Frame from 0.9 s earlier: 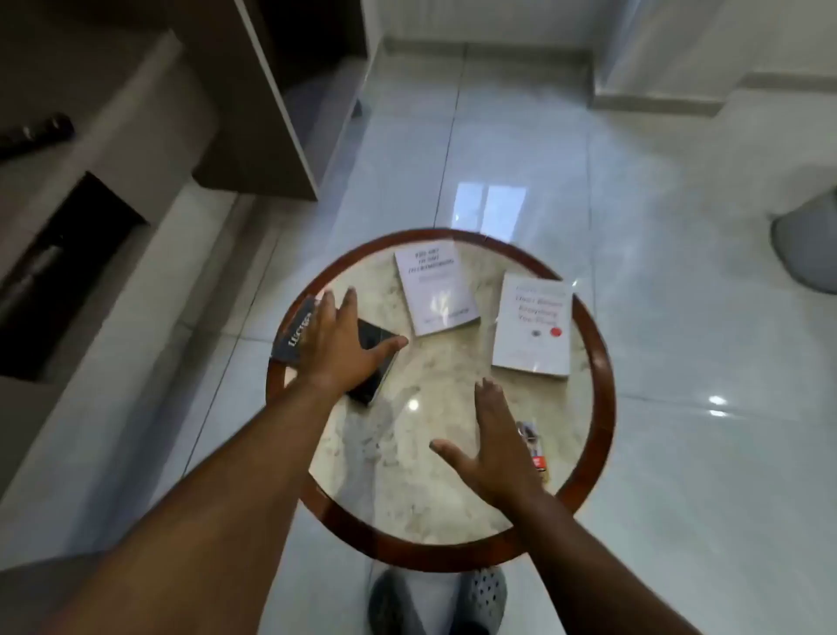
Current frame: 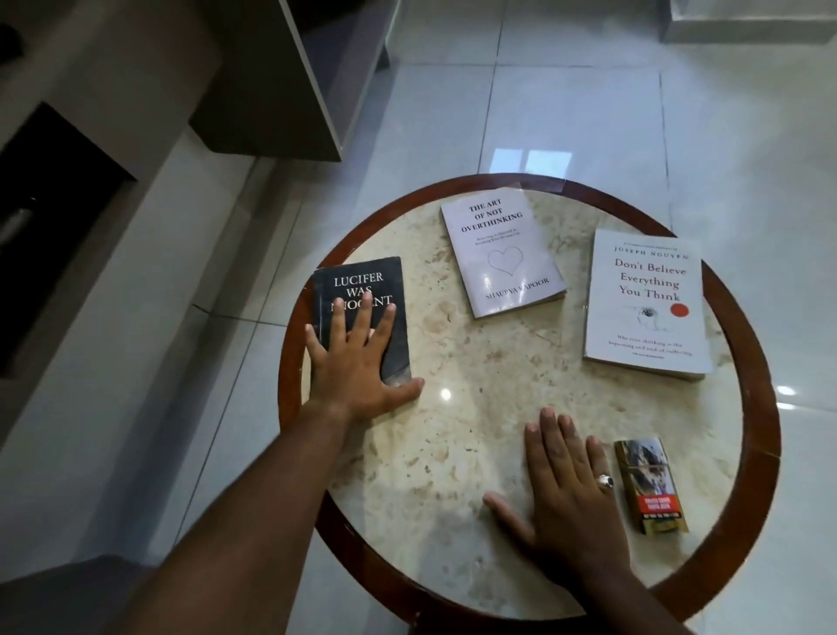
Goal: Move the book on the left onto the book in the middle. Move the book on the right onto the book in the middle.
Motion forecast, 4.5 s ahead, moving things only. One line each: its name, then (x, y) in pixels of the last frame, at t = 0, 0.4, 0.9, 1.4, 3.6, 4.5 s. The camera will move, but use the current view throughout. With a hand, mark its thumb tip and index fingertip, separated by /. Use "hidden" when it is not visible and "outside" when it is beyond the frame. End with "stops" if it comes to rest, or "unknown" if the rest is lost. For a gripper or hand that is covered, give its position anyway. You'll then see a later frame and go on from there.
white book 'The Art of Not Overthinking': (501, 251) (501, 251) (495, 256) (396, 293) (401, 314) (401, 314)
white book 'Don't Believe Everything You Think': (647, 302) (647, 302) (647, 302) (647, 302) (587, 270) (393, 316)
left hand: (426, 380)/(390, 302) (505, 303)/(452, 254) (559, 279)/(483, 228) (458, 293)/(357, 253) (625, 320)/(579, 230) (428, 316)/(349, 302)
right hand: (492, 496)/(537, 426) (489, 500)/(538, 432) (501, 482)/(537, 438) (491, 494)/(537, 426) stops

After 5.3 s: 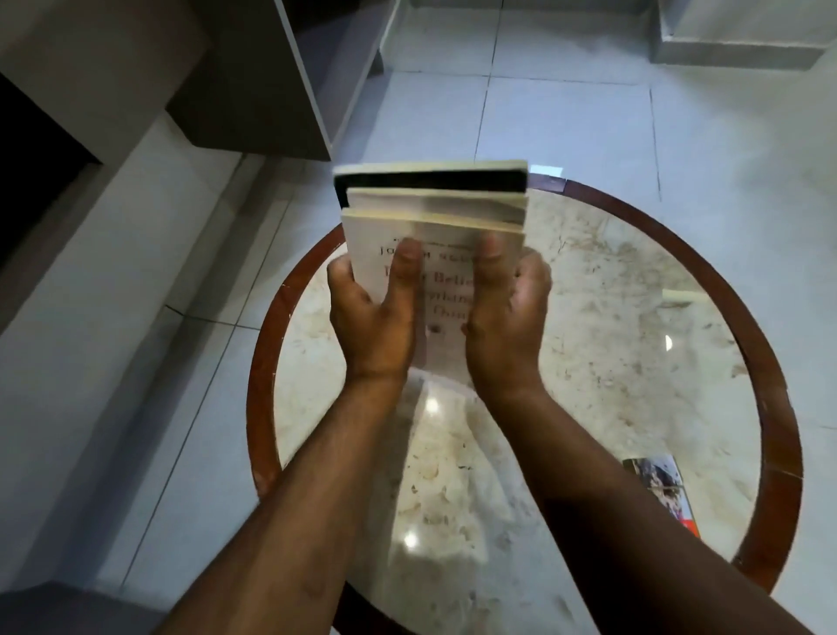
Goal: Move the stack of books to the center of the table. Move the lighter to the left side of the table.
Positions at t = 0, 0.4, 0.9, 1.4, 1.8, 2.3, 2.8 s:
black book 'Lucifer Was Innocent': (432, 209) (461, 240) (613, 274) (619, 290) (630, 293) stops
white book 'The Art of Not Overthinking': (435, 229) (464, 260) hidden hidden hidden hidden hidden
white book 'Don't Believe Everything You Think': (435, 291) (459, 309) (620, 295) (624, 304) (639, 302) stops
small pack with red label (lighter): (667, 501) (667, 501) (667, 501) (667, 501) (667, 501) (515, 456) (395, 364)
left hand: (413, 235)/(373, 234) (424, 267)/(391, 267) (571, 255)/(567, 281) (582, 260)/(564, 277) (748, 589)/(632, 434) (529, 516)/(486, 415) (392, 406)/(377, 320)
right hand: (486, 230)/(489, 241) (513, 301)/(502, 308) (669, 253)/(661, 271) (672, 264)/(659, 290) (726, 448)/(714, 422) (611, 519)/(655, 454) (502, 519)/(562, 443)

